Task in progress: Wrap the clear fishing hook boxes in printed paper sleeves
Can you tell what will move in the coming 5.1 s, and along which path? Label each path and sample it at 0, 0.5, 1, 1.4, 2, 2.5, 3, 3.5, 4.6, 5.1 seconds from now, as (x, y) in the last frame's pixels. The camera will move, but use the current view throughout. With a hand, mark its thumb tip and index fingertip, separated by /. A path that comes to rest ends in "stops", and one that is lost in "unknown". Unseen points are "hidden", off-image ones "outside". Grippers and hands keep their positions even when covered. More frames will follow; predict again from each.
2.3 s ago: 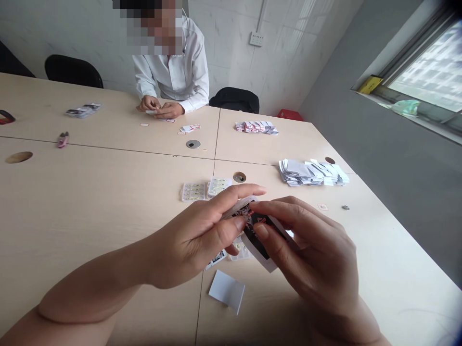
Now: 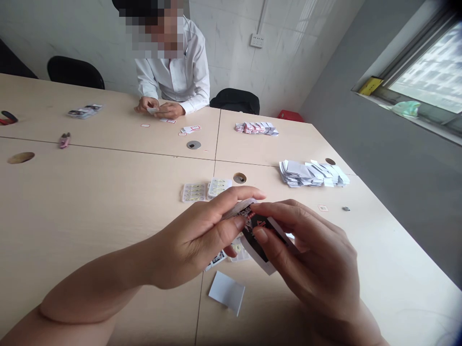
clear fishing hook box: hidden hidden hidden hidden (228, 236) (225, 238) (229, 248) (226, 256) (228, 266) (228, 264)
black printed label: (254, 233) (255, 233) (253, 232) (255, 232) (247, 236) (251, 235) (263, 235) (263, 244) (270, 256) (271, 250)
white label backing paper: (266, 264) (266, 264) (263, 262) (263, 266) (252, 270) (264, 275) (283, 278) (281, 292) (293, 314) (301, 302)
left hand: (244, 217)/(267, 197) (243, 216)/(267, 198) (241, 214)/(265, 200) (246, 213)/(266, 203) (244, 197)/(254, 206) (238, 196)/(258, 205) (241, 227)/(261, 192) (241, 221)/(269, 202) (237, 255)/(273, 210) (196, 249)/(271, 211)
right hand: (256, 230)/(249, 216) (256, 230)/(250, 217) (254, 234)/(242, 218) (255, 233)/(248, 215) (266, 244)/(255, 218) (264, 233)/(255, 213) (268, 237)/(255, 219) (267, 242)/(257, 224) (269, 248)/(258, 230) (277, 244)/(256, 225)

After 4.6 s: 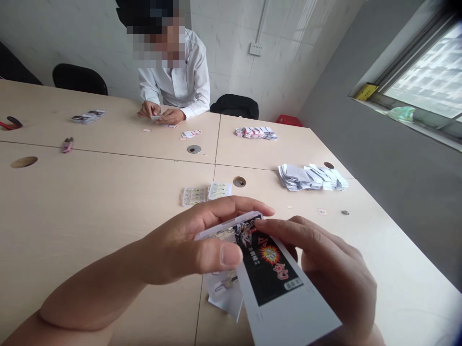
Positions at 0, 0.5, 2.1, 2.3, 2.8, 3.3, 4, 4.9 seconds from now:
clear fishing hook box: (228, 269) (227, 267) (233, 270) (233, 270) (232, 270) (224, 255) (222, 254) (242, 219)
black printed label: (268, 259) (269, 253) (274, 261) (274, 262) (268, 252) (247, 261) (250, 253) (249, 247)
white label backing paper: (290, 315) (298, 303) (307, 311) (307, 312) (297, 311) (260, 305) (269, 299) (279, 285)
left hand: (236, 257)/(271, 214) (198, 251)/(270, 215) (209, 263)/(272, 216) (212, 259)/(271, 216) (242, 245)/(274, 208) (241, 228)/(269, 205) (234, 214)/(268, 199) (247, 228)/(266, 195)
right hand: (267, 252)/(257, 233) (275, 248)/(254, 229) (275, 259)/(257, 244) (277, 261)/(257, 245) (281, 242)/(265, 240) (265, 239)/(252, 234) (261, 233)/(258, 224) (255, 227)/(262, 220)

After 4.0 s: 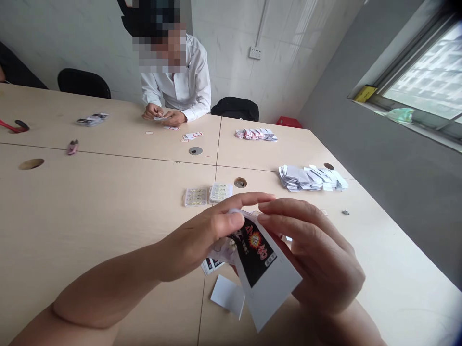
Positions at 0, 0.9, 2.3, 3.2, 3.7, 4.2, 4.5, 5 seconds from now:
clear fishing hook box: (225, 248) (244, 216) (244, 216) (239, 213) (238, 212) (235, 212) (233, 212) (230, 213)
black printed label: (251, 247) (251, 240) (249, 235) (238, 225) (233, 219) stops
white label backing paper: (270, 288) (279, 274) (276, 262) (257, 248) (254, 229) (262, 224) (265, 222) (270, 223)
left hand: (236, 211)/(268, 197) (249, 222)/(267, 192) (246, 218)/(263, 200) (250, 215)/(261, 200) (253, 213)/(261, 202) (251, 221)/(259, 204) stops
right hand: (262, 229)/(259, 219) (256, 224)/(263, 216) (274, 224)/(271, 232) (267, 229)/(272, 227) (275, 227)/(267, 223) (283, 228)/(276, 226) (283, 225)/(278, 228) (283, 222)/(278, 227)

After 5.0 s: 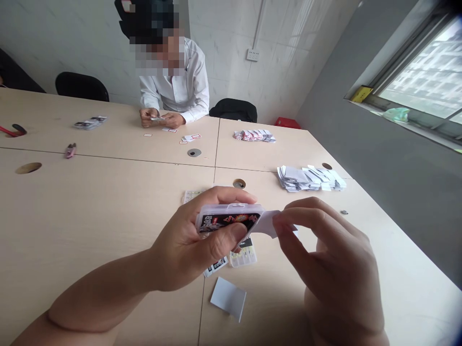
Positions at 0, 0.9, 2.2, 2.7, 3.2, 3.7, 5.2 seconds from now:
clear fishing hook box: (228, 215) (222, 226) (231, 229) stops
black printed label: (228, 222) (224, 208) (236, 212) (239, 212) (242, 212) (243, 212) (239, 215)
white label backing paper: (268, 224) (298, 211) (302, 299) (291, 301) (288, 304) (287, 307) (306, 330)
left hand: (248, 226)/(255, 208) (222, 199)/(245, 190) (223, 184)/(256, 194) (224, 189)/(255, 196) (226, 190)/(256, 196) (224, 190)/(255, 196) (242, 223)/(256, 203)
right hand: (281, 223)/(276, 228) (308, 212)/(315, 206) (262, 265)/(261, 244) (248, 265)/(244, 224) (246, 267)/(240, 230) (244, 268)/(236, 232) (258, 287)/(251, 258)

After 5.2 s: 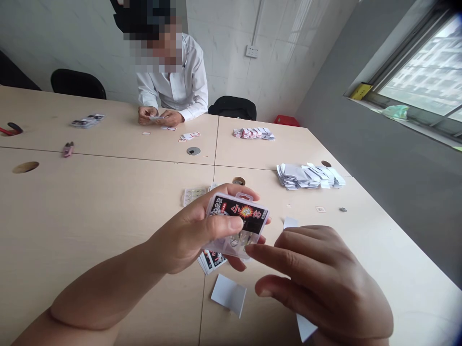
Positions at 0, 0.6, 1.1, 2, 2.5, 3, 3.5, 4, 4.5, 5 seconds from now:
clear fishing hook box: (235, 227) (237, 228) (238, 231) (241, 238) (239, 238) (236, 229) (230, 260) (221, 266) (170, 207) (168, 170)
black printed label: (238, 213) (240, 215) (242, 218) (247, 225) (245, 225) (241, 217) (235, 245) (227, 251) (167, 198) (167, 166)
white label backing paper: (305, 325) (308, 319) (307, 320) (296, 306) (296, 302) (308, 282) (278, 327) (266, 327) (270, 319) (263, 309)
left hand: (242, 221)/(255, 201) (241, 235)/(257, 199) (245, 226)/(259, 200) (247, 227)/(264, 208) (237, 205)/(266, 209) (225, 183)/(257, 191) (230, 224)/(240, 229) (219, 233)/(228, 237) (172, 201)/(171, 192) (171, 170)/(165, 166)
right hand: (258, 284)/(251, 255) (265, 279)/(256, 246) (266, 278)/(256, 244) (259, 259)/(251, 229) (259, 254)/(251, 224) (267, 230)/(266, 208) (246, 262)/(245, 264) (237, 266)/(236, 268) (241, 260)/(233, 258) (241, 252)/(233, 253)

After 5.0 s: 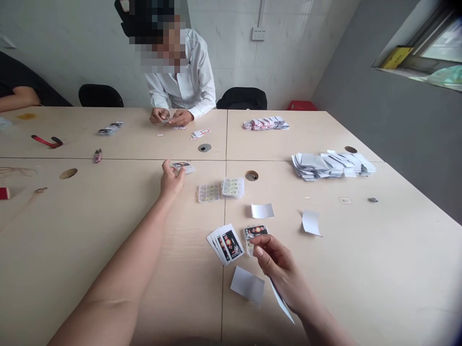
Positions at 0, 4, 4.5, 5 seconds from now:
white label backing paper: (282, 302) (310, 264) (310, 264) hidden
clear fishing hook box: (209, 192) (209, 192) (211, 192) (228, 205)
left hand: (184, 168)/(179, 164) (195, 171)/(191, 164) (212, 193)/(213, 182) (220, 222)/(235, 185)

